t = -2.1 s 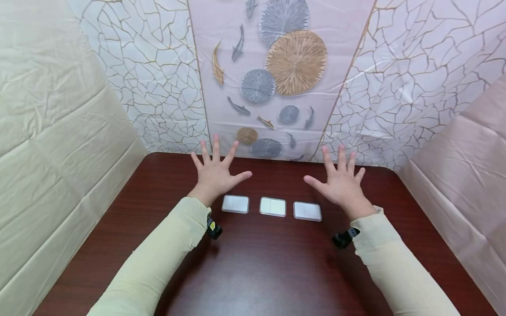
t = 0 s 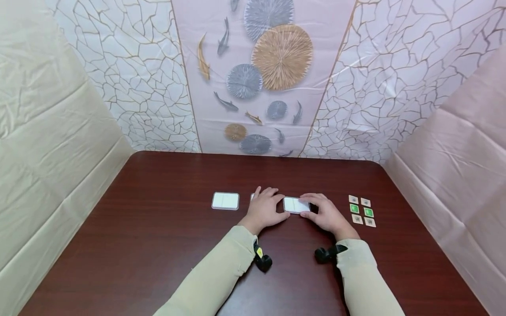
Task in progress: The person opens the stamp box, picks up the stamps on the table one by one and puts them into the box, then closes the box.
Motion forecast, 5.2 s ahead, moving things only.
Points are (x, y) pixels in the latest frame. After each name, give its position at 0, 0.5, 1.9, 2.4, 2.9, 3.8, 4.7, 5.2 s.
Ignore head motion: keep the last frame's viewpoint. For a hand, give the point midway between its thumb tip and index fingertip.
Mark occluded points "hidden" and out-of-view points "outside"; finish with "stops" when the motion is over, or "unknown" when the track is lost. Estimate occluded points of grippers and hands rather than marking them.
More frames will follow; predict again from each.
clear plastic box lid: (297, 205) (298, 204) (295, 186) stops
left hand: (291, 204) (291, 203) (290, 204) (289, 202) (265, 200) stops
right hand: (304, 205) (305, 204) (303, 187) (307, 180) (290, 192) (270, 201) stops

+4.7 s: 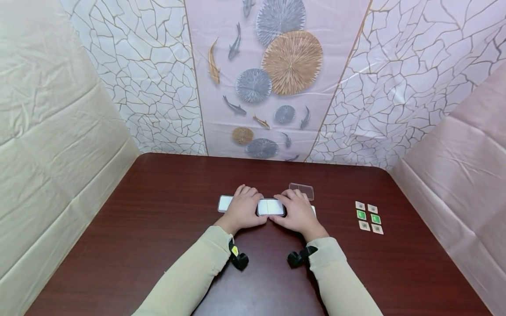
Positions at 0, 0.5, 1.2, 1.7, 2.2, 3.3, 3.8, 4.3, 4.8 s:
clear plastic box lid: (270, 206) (270, 205) (270, 204) (270, 205) (269, 205) (268, 206) (268, 206) (267, 207) (274, 190)
right hand: (277, 205) (275, 204) (276, 204) (275, 205) (275, 206) (275, 207) (274, 205) (273, 205) (280, 190)

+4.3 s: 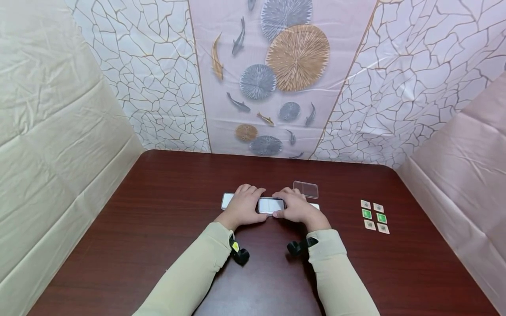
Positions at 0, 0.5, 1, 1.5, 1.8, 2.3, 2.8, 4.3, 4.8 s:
clear plastic box lid: (271, 205) (278, 188) (272, 187) stops
clear plastic box lid: (228, 200) (228, 200) (228, 200) (228, 200) (228, 200) (235, 202) (237, 202) (240, 185) (240, 184)
left hand: (271, 202) (268, 200) (267, 204) (265, 201) (251, 198) (240, 202) (241, 203) (232, 202) (232, 202)
right hand: (277, 204) (284, 188) (277, 186) (277, 184) (269, 187) (246, 199) (246, 200) (250, 184) (252, 181)

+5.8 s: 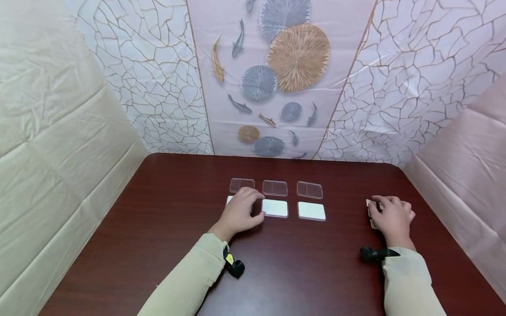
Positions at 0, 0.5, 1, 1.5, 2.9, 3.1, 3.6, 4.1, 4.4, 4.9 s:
beige postage stamp: (369, 203) (369, 203) (369, 203) (368, 203) (366, 201) (366, 201) (368, 200) (359, 197) (339, 200) (315, 205)
left hand: (269, 205) (296, 207) (307, 207) stops
right hand: (374, 199) (373, 199) (373, 200) (372, 200) (372, 199) (372, 198) (373, 198) (365, 193) (345, 195) (320, 202)

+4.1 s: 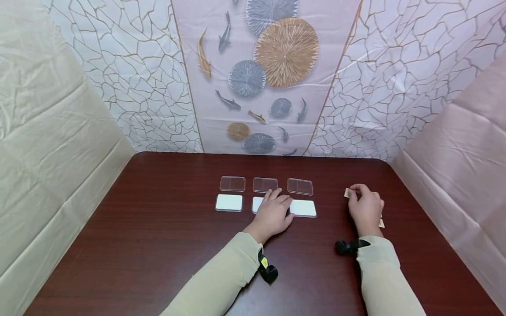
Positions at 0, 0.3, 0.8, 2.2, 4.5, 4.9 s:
beige postage stamp: (349, 193) (329, 197) (306, 202) (295, 206) stops
right hand: (354, 188) (335, 191) (311, 199) (297, 203) (384, 194) (377, 191)

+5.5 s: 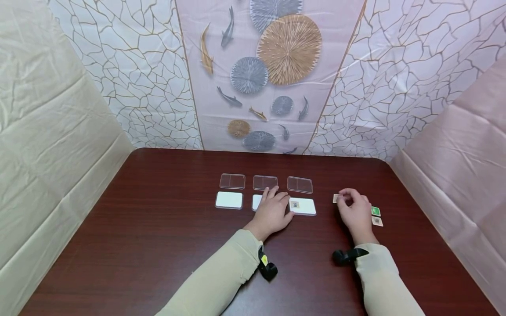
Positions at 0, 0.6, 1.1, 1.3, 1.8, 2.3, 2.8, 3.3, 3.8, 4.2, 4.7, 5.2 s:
beige postage stamp: (337, 198) (314, 202) (308, 204) stops
green postage stamp: (360, 208) (360, 208) (360, 208) (360, 208) (360, 208) (360, 208) (360, 208) (360, 208) (360, 206) (359, 205) (354, 199) (329, 195)
left hand: (296, 204) (296, 204) (296, 204) (296, 204) (296, 202) (277, 200) (265, 200) stops
right hand: (344, 194) (320, 198) (313, 201) (312, 202) (313, 199) (316, 197) (340, 195) (367, 203) (364, 205) (366, 202) (360, 196) (337, 191)

